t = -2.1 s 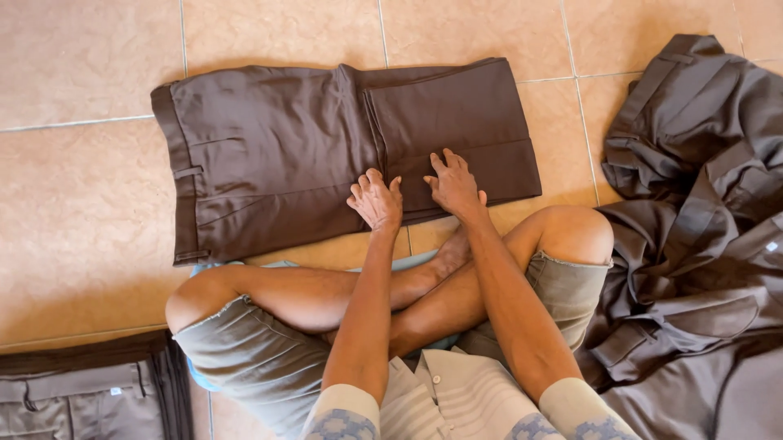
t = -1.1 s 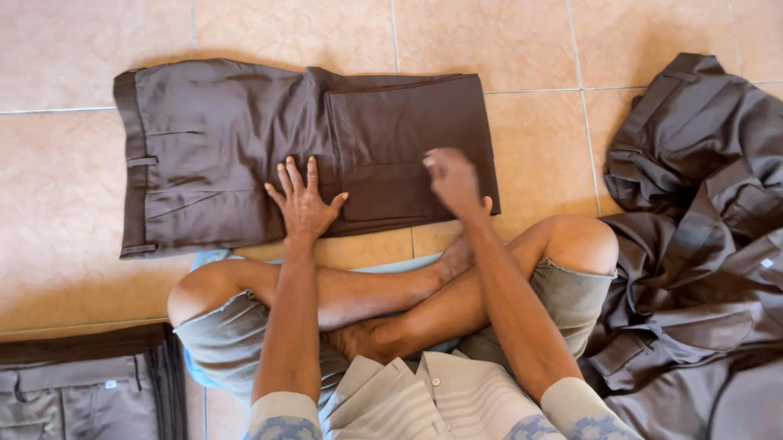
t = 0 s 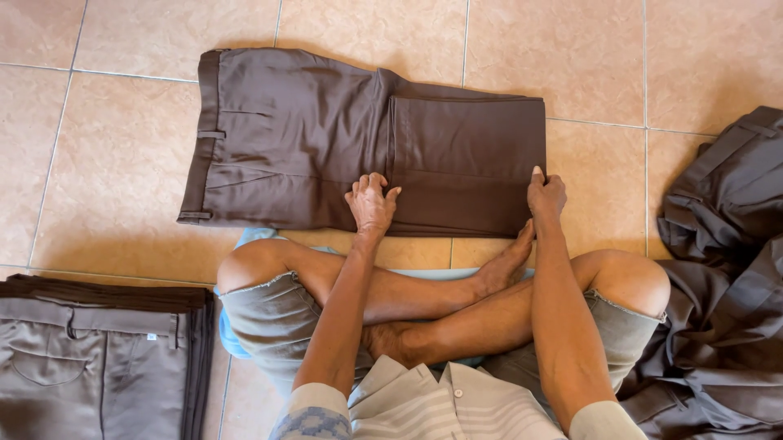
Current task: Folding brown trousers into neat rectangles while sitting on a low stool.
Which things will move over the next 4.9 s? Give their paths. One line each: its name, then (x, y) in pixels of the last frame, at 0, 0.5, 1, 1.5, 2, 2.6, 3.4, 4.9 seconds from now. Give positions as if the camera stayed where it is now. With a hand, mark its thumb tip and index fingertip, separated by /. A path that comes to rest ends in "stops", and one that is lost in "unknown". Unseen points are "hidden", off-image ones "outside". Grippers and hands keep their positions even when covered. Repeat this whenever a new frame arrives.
brown trousers: (367, 149) (365, 148) (362, 151) (359, 149) (375, 149) (354, 148) (315, 153) (373, 163)
left hand: (399, 193)/(383, 187) (391, 189)/(382, 188) (394, 191)/(396, 183) (395, 206)/(396, 182) (421, 207)/(411, 185) (501, 164)/(485, 157) (283, 163)/(271, 167) (392, 188)/(342, 159)
right hand: (536, 171)/(540, 182) (535, 173)/(543, 180) (531, 168)/(541, 174) (520, 166)/(537, 167) (544, 167)/(552, 159) (495, 205)/(490, 194) (416, 184)/(421, 186) (450, 207)/(458, 215)

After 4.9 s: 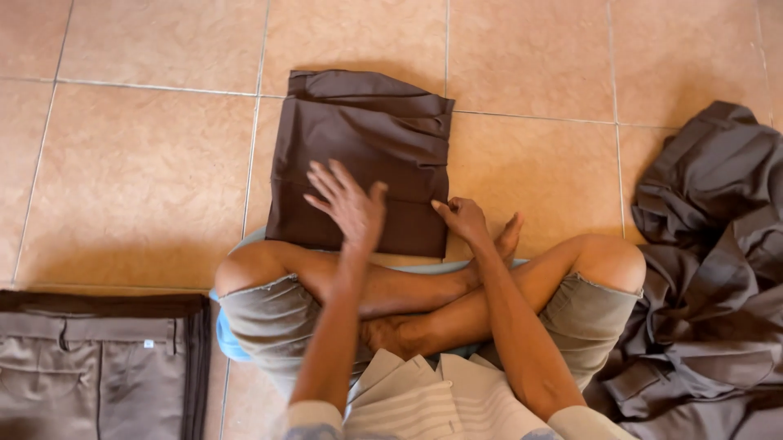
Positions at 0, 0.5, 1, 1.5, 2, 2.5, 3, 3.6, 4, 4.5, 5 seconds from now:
left hand: (381, 187)/(332, 161) (437, 234)/(393, 187) (438, 232)/(393, 187) (440, 232)/(392, 187) (440, 230)/(390, 186) (438, 230)/(390, 185) (441, 230)/(391, 185) (438, 227)/(392, 184) (352, 176)/(313, 147) (312, 180)/(286, 164) (307, 182)/(289, 168)
right hand: (437, 205)/(445, 213) (453, 141)/(449, 133) (448, 140)/(444, 132) (444, 137)/(442, 131) (459, 99)/(451, 98) (441, 88)/(454, 89) (460, 98)/(463, 108) (437, 190)/(451, 191) (406, 184)/(429, 153) (408, 195)/(429, 168) (405, 196)/(425, 169)

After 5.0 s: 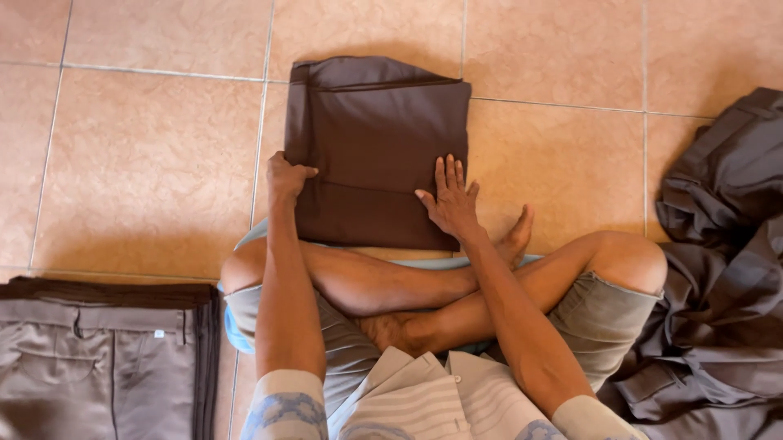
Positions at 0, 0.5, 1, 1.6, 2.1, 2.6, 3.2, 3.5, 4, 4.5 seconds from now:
brown trousers: (379, 153) (359, 76) (407, 138) (412, 127) (413, 130) (434, 124) (407, 133) (416, 133) (415, 141) (418, 139)
left hand: (316, 172)/(297, 157) (310, 48)/outside (444, 241)/(441, 200) (374, 207)/(363, 202) (372, 205)/(364, 204) (356, 180)/(342, 181) (380, 196)/(344, 167) (401, 214)/(365, 171) (405, 196)/(367, 153) (408, 202)/(368, 157)
right hand: (417, 190)/(439, 161) (469, 172)/(466, 163) (453, 183)/(477, 188) (462, 183)/(473, 191) (452, 196)/(491, 191) (467, 196)/(486, 172) (485, 175)/(501, 177) (502, 173)/(513, 172) (415, 189)/(425, 155) (482, 179)/(503, 163)

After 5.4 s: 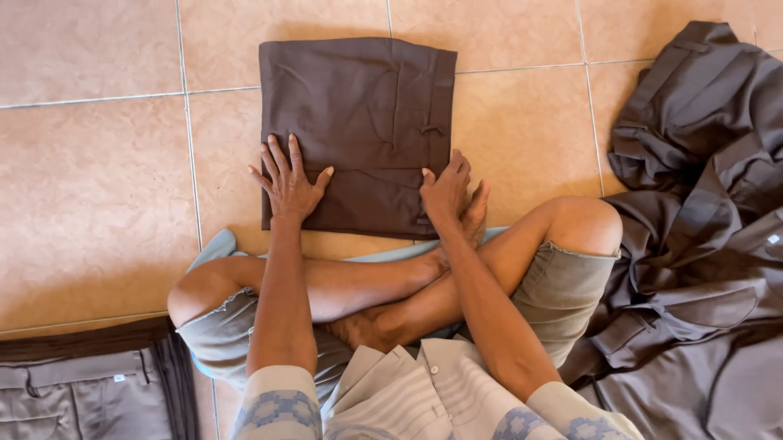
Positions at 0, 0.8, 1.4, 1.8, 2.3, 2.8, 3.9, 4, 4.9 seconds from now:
left hand: (333, 174)/(290, 137) (352, 188)/(302, 155) (356, 189)/(301, 154) (344, 178)/(295, 147) (344, 181)/(297, 149) (278, 179)/(269, 182) (319, 173)/(276, 151) (324, 173)/(281, 152) (327, 173)/(284, 155)
right hand: (426, 171)/(458, 150) (406, 159)/(427, 133) (439, 170)/(451, 166) (424, 159)/(457, 136) (406, 169)/(431, 143) (434, 160)/(449, 154) (397, 165)/(417, 134) stops

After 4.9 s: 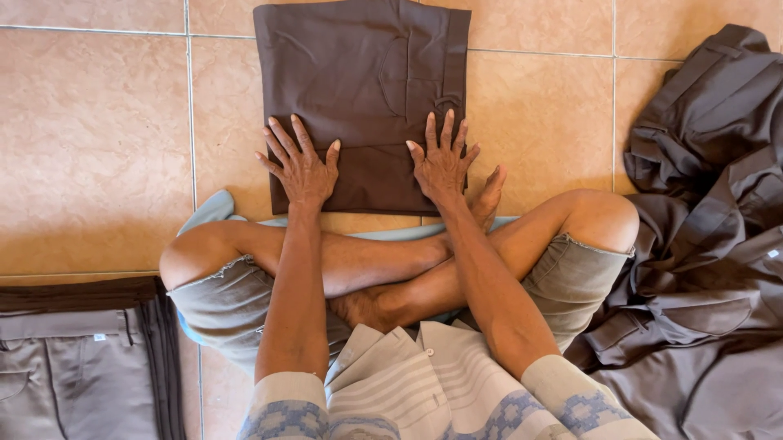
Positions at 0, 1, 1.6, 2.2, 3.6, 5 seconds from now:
brown trousers: (365, 108) (370, 108) (381, 107) (322, 112) (86, 354) (86, 354)
left hand: (338, 142)/(294, 117) (305, 140)/(258, 132) (306, 139)/(282, 127) (180, 198)/(170, 185) outside (299, 179)/(241, 131)
right hand: (409, 142)/(430, 114) (433, 135)/(480, 122) (439, 123)/(462, 118) (362, 86)/(374, 79) (30, 384)/outside (444, 179)/(474, 146)

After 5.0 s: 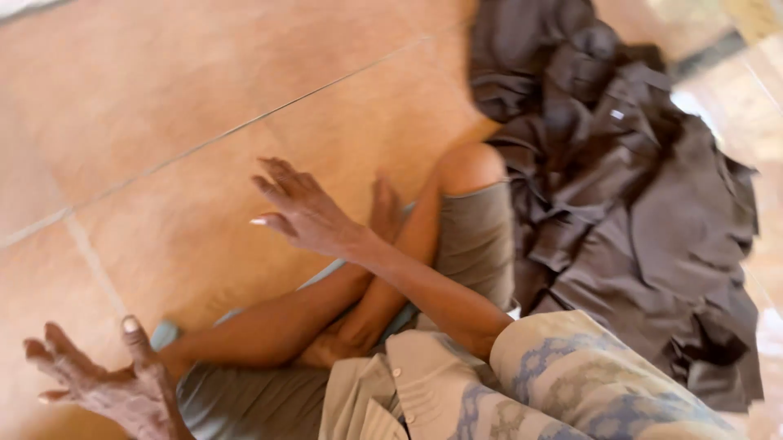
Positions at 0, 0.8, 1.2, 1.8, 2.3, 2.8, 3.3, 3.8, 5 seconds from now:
brown trousers: (673, 238) (673, 238) (667, 149) (677, 136) (667, 118) outside (169, 129) (114, 188) (131, 260)
left hand: (129, 322)/(46, 330) (579, 168)/(593, 121) (576, 223)/(576, 193) (588, 188)/(551, 176) (536, 163)/(551, 144) (430, 66)/(439, 21) (125, 234)/(90, 244) (274, 229)/(233, 218) (224, 277)/(223, 262)
right hand: (256, 220)/(254, 178) (581, 212)/(647, 173) (577, 238)/(640, 193) (513, 235)/(531, 232) (537, 224)/(625, 172) (473, 90)/(486, 49) (247, 191)/(196, 141) (265, 205)/(236, 166) (256, 265)/(280, 239)

